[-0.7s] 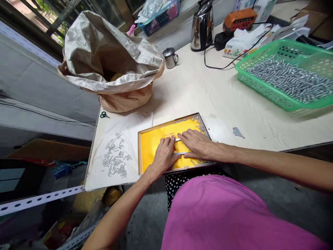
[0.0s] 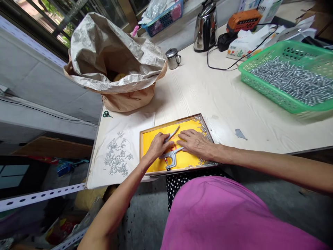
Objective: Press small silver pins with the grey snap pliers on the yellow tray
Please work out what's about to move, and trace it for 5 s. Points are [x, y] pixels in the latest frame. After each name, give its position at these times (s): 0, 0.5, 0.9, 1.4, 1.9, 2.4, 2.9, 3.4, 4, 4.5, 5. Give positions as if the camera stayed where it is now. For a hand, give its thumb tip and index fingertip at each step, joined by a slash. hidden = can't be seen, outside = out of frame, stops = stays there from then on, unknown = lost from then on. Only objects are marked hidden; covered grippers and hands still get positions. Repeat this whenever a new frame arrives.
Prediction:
grey snap pliers: [171, 152] [171, 149] [173, 140] [171, 146] [166, 145] [164, 143] [163, 144] [166, 147] [167, 149] stops
small silver pin: hidden hidden hidden hidden [137, 155] [155, 153] [159, 151] [161, 155] [163, 159] [163, 160] hidden
left hand: [172, 143]/[171, 138] [157, 143]/[156, 146] [142, 153]/[144, 153] [128, 158]/[131, 158] [136, 155]/[136, 155] [156, 153]/[154, 152] [159, 149]/[157, 152] [162, 153]/[160, 155] [165, 157]/[162, 161] [166, 158]/[161, 164] [166, 157]/[161, 150]
right hand: [181, 147]/[180, 144] [184, 147]/[185, 150] [188, 141]/[188, 143] [183, 145]/[187, 147] [178, 144]/[179, 148] [168, 162]/[169, 163] [173, 149]/[176, 146] [178, 148]/[177, 152] [180, 150]/[177, 153] [176, 153]/[168, 134] [175, 150]/[167, 140]

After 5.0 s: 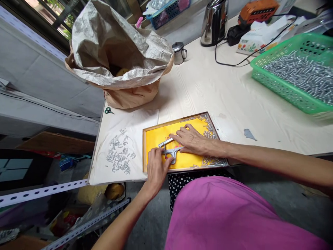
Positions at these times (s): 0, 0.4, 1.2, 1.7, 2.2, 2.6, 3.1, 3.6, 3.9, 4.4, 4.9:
grey snap pliers: [171, 149] [177, 148] [171, 152] [178, 143] [179, 143] [179, 143] [175, 143] stops
small silver pin: hidden hidden hidden hidden hidden [145, 151] [170, 152] [170, 154] stops
left hand: [170, 156]/[165, 149] [178, 152]/[176, 138] [168, 139]/[169, 137] [133, 149]/[134, 152] [133, 155]/[135, 154] [145, 151]/[146, 152] [172, 151]/[170, 154] [172, 154]/[170, 157] stops
right hand: [179, 149]/[172, 138] [184, 148]/[179, 140] [184, 153]/[182, 155] [190, 145]/[194, 147] [193, 146]/[195, 147] [195, 145]/[194, 149] [191, 143]/[189, 147] [185, 148]/[180, 136] [184, 150]/[177, 132] [184, 149]/[179, 133] [184, 148]/[180, 135]

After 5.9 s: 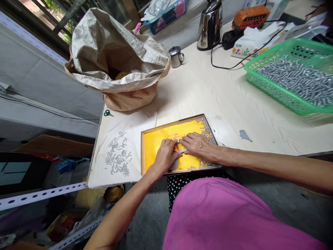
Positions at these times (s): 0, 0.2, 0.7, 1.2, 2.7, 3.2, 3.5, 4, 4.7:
grey snap pliers: [178, 150] [172, 151] [170, 153] [169, 147] [173, 149] [172, 149] [173, 149] [179, 148] [171, 152]
small silver pin: hidden hidden hidden [143, 155] [168, 159] [168, 159] [168, 159] hidden hidden
left hand: [180, 152]/[178, 144] [171, 141]/[172, 136] [131, 148]/[133, 149] [141, 155]/[142, 157] [169, 158]/[169, 161] [169, 158]/[168, 164] [168, 158]/[167, 165] [183, 152]/[179, 139] [167, 154]/[163, 159]
right hand: [183, 149]/[183, 145] [183, 151]/[182, 151] [185, 151]/[181, 155] [182, 148]/[184, 151] [186, 148]/[185, 151] [183, 152]/[175, 134] [183, 150]/[175, 137] [184, 151]/[182, 139] [183, 153]/[182, 149]

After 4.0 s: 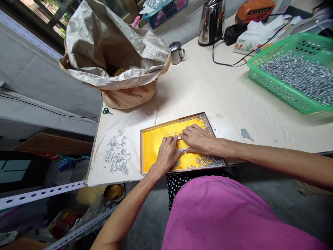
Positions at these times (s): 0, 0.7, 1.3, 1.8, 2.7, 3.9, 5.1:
grey snap pliers: [180, 147] [171, 150] [172, 147] [172, 147] [169, 146] [169, 149] [176, 150]
small silver pin: hidden hidden hidden [129, 155] [162, 155] [164, 160] hidden
left hand: [183, 151]/[180, 137] [167, 153]/[163, 158] [126, 155]/[128, 154] [131, 154]/[133, 155] [163, 153]/[161, 157] [169, 159]/[163, 163] [178, 154]/[176, 139]
right hand: [184, 150]/[182, 137] [183, 152]/[183, 148] [183, 147]/[187, 149] [186, 149]/[186, 151] [184, 148]/[181, 150] [178, 152]/[179, 147] [180, 152]/[178, 141]

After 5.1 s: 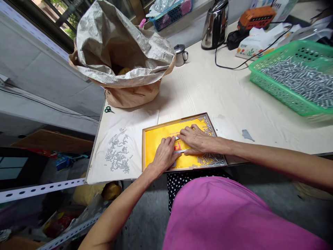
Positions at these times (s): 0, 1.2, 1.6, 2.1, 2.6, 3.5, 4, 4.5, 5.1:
grey snap pliers: [178, 149] [175, 143] [177, 140] [177, 131] [173, 142] [172, 148] [172, 151] stops
small silver pin: hidden hidden hidden hidden hidden [166, 156] [168, 162] stops
left hand: [180, 153]/[178, 138] [158, 141]/[159, 149] [170, 149]/[170, 156] [176, 156]/[174, 159] [131, 157]/[133, 157] [168, 156]/[166, 160] [169, 162]/[166, 168] stops
right hand: [182, 151]/[180, 140] [190, 144]/[189, 147] [192, 143]/[192, 145] [193, 134]/[192, 134] [187, 143]/[188, 145] [187, 149]/[183, 151] [186, 149]/[184, 150] [186, 150]/[184, 151] [184, 154]/[174, 135]

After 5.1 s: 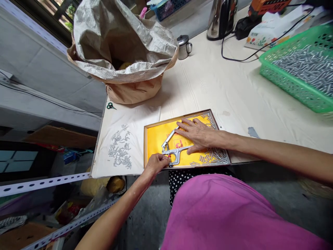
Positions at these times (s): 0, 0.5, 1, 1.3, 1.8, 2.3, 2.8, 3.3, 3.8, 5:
grey snap pliers: [174, 148] [174, 148] [178, 146] [177, 150] [173, 143] [178, 134] [177, 144] stops
small silver pin: hidden hidden hidden hidden hidden hidden hidden [133, 148] [165, 153] [172, 157]
left hand: [173, 159]/[168, 164] [175, 154]/[171, 145] [182, 148]/[182, 147] [181, 148]/[179, 136] [151, 150]/[152, 153] [170, 150]/[172, 152] [129, 151]/[132, 152] [131, 150]/[133, 148] [164, 155]/[165, 155] [176, 156]/[172, 160]
right hand: [186, 151]/[176, 132] [184, 150]/[183, 138] [183, 143]/[183, 146] [182, 147]/[178, 137] [187, 145]/[187, 149] [193, 138]/[194, 138] [189, 145]/[192, 148] [189, 144]/[191, 146] [189, 145]/[187, 145] [188, 146]/[186, 148]

